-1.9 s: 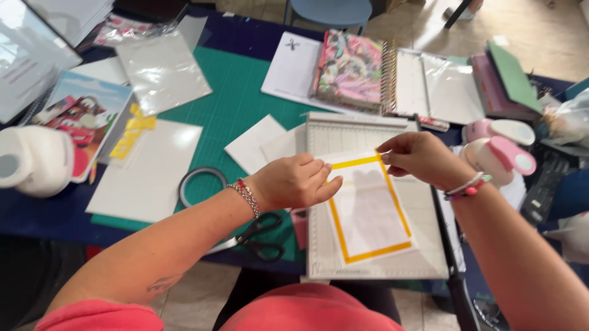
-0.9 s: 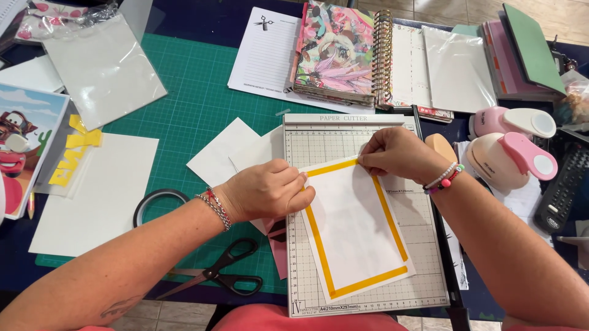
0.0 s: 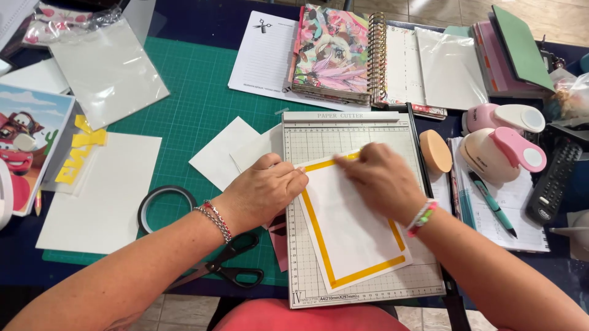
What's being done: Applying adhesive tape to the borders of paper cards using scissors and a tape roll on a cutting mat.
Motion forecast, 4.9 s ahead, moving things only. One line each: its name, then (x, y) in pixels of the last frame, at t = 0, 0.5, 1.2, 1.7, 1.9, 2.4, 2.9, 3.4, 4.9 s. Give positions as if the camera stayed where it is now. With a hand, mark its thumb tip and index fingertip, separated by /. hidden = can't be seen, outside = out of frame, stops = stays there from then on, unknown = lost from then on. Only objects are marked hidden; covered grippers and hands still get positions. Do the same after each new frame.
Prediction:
white card with yellow tape border: (352, 222) (351, 217) (320, 192) (160, 53) (186, 58) (186, 71) stops
pink printed card with white back: (278, 243) (278, 243) (278, 243) (278, 243) (278, 243) (278, 243) (269, 232) (254, 220) (225, 163)
glossy white sheet: (101, 195) (101, 195) (101, 195) (101, 195) (101, 195) (101, 195) (101, 195) (101, 195) (104, 234)
left hand: (294, 182)/(302, 179) (282, 189)/(274, 153) (295, 206)/(291, 173) (135, 71)/(117, 47) (172, 70)/(154, 51) (257, 170)/(256, 149) (271, 228)/(258, 192) (252, 218)/(226, 173) (78, 314)/(83, 274)
right hand: (349, 173)/(333, 158) (369, 167)/(372, 153) (321, 235)/(328, 181) (337, 215)/(336, 171) (340, 215)/(336, 171) (329, 232)/(319, 194) (326, 260)/(316, 220) (313, 258)/(302, 219) (232, 117)/(233, 117)

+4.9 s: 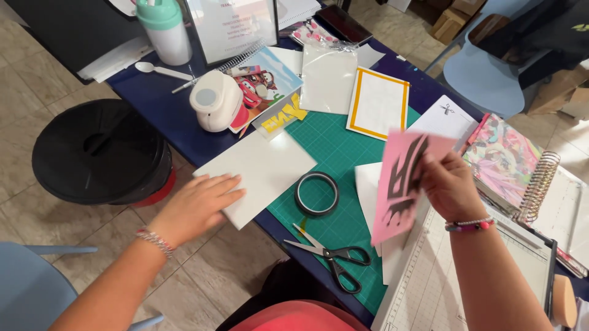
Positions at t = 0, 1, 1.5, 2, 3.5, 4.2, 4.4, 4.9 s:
pink printed card with white back: (405, 187) outside (448, 304) (456, 308) (458, 311) (463, 288) stops
glossy white sheet: (258, 175) (454, 314) outside outside outside stops
left hand: (221, 216)/(244, 192) outside outside/(418, 301) outside/(416, 326) outside/(403, 329) outside/(396, 324) (314, 235)/(319, 225) (293, 245)/(301, 235)
right hand: (426, 159)/(426, 159) outside outside outside outside/(451, 322) (353, 214)/(350, 212) (333, 255)/(341, 244) (333, 279)/(338, 258)

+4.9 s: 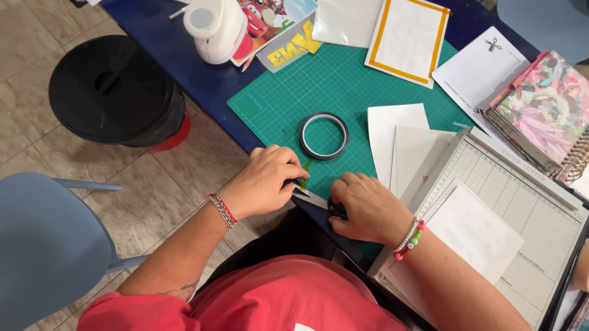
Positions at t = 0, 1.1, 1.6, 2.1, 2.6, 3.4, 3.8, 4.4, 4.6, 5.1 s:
black-handled scissors: (329, 205) (345, 168) (350, 159) (341, 177) (317, 209) (312, 193) (334, 209) (323, 187) (320, 183) (319, 182)
dark tape roll: (324, 136) (324, 136) (328, 159) (330, 149) stops
strip of yellow tape: hidden (308, 179) (254, 128) (261, 149) (263, 123) (268, 134) (270, 173) (271, 199) (274, 201) (266, 214)
left hand: (292, 188)/(301, 179) (309, 181)/(307, 180) (206, 114)/(201, 114) (220, 125)/(231, 122) (246, 123)/(287, 107) (239, 113)/(272, 115) (238, 183)/(253, 170) (249, 243)/(268, 238) (251, 250)/(269, 249) (248, 258)/(266, 258)
right hand: (331, 225)/(338, 204) (339, 184)/(327, 170) (348, 170)/(349, 162) (340, 190)/(332, 186) (327, 192)/(312, 177) (326, 211)/(310, 186) (338, 223)/(352, 239) (327, 188)/(327, 211) (324, 189)/(325, 206) (321, 198)/(322, 198)

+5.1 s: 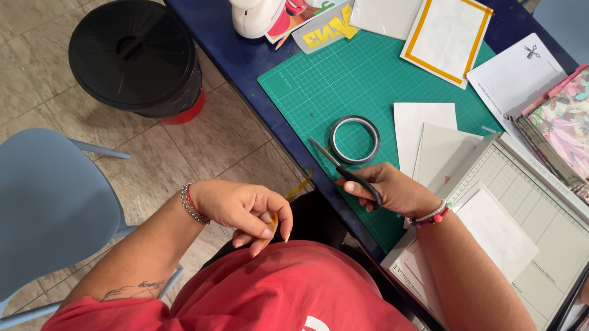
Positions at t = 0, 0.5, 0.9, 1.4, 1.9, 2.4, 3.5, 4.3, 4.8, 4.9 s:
pink printed card with white back: (490, 235) (490, 235) (490, 235) (490, 235) (490, 235) (490, 235) (505, 270) (520, 272) (509, 268) (509, 269)
strip of yellow tape: (289, 195) (288, 203) (302, 244) (366, 235) (395, 196) (459, 221) (452, 228) (450, 229) (454, 228) (456, 230)
left hand: (268, 236)/(286, 238) (273, 228)/(287, 225) (296, 259)/(306, 264) (323, 306)/(329, 318) (360, 285)/(360, 284) (436, 282)/(448, 268) (436, 274)/(467, 262) (418, 275)/(469, 263) stops
right hand: (342, 186)/(341, 187) (359, 202)/(365, 184) (351, 189)/(326, 191) (381, 224)/(336, 204) (476, 198)/(425, 178) (543, 145)/(477, 147) (469, 304)/(529, 265) outside/(519, 281) outside/(495, 298) outside/(497, 298)

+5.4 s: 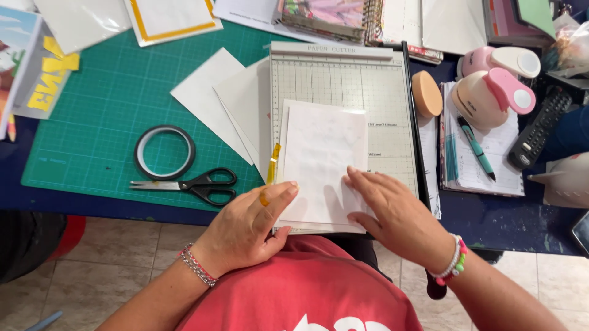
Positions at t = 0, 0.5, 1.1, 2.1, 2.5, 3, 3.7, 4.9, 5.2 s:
strip of yellow tape: (272, 169) (272, 167) (267, 172) (271, 171) (283, 155) (298, 164) (305, 185) (313, 190) (313, 191)
left hand: (286, 224)/(293, 191) (286, 224)/(294, 191) (283, 223)/(300, 205) (279, 230)/(291, 207) (285, 229)/(295, 203) stops
right hand: (349, 218)/(349, 171) (337, 211)/(350, 132) (303, 177)/(298, 174) (275, 154)/(285, 143) (304, 173)/(292, 138) (324, 205)/(314, 173) (350, 231)/(330, 202) (344, 235)/(334, 207) (343, 235)/(333, 208)

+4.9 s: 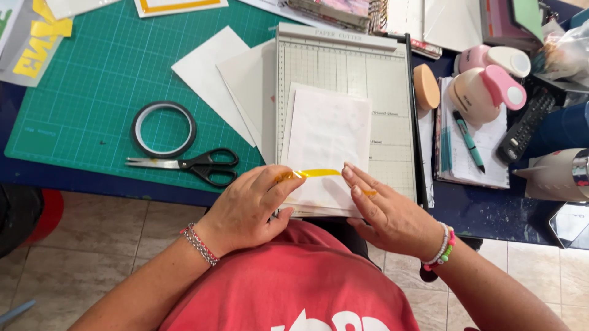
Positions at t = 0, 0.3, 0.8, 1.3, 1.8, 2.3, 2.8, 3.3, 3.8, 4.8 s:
strip of yellow tape: (320, 172) (320, 173) (320, 174) (330, 168) (302, 141) (289, 143) (288, 142) (286, 139) (289, 133) (284, 143)
left hand: (293, 210)/(303, 180) (293, 209)/(304, 180) (293, 208)/(302, 182) (293, 209)/(304, 183) (292, 213)/(312, 192) (287, 201)/(307, 178) (300, 200)/(301, 169) (284, 179)/(295, 169) (297, 187)/(301, 170) (282, 194)/(288, 171)
right hand: (347, 218)/(344, 186) (347, 218)/(343, 187) (348, 218)/(348, 184) (349, 217)/(374, 162) (315, 120)/(353, 57) (293, 126)/(315, 70) (291, 126)/(309, 74) (291, 126)/(308, 76) (290, 116)/(324, 62) (283, 127)/(293, 105)

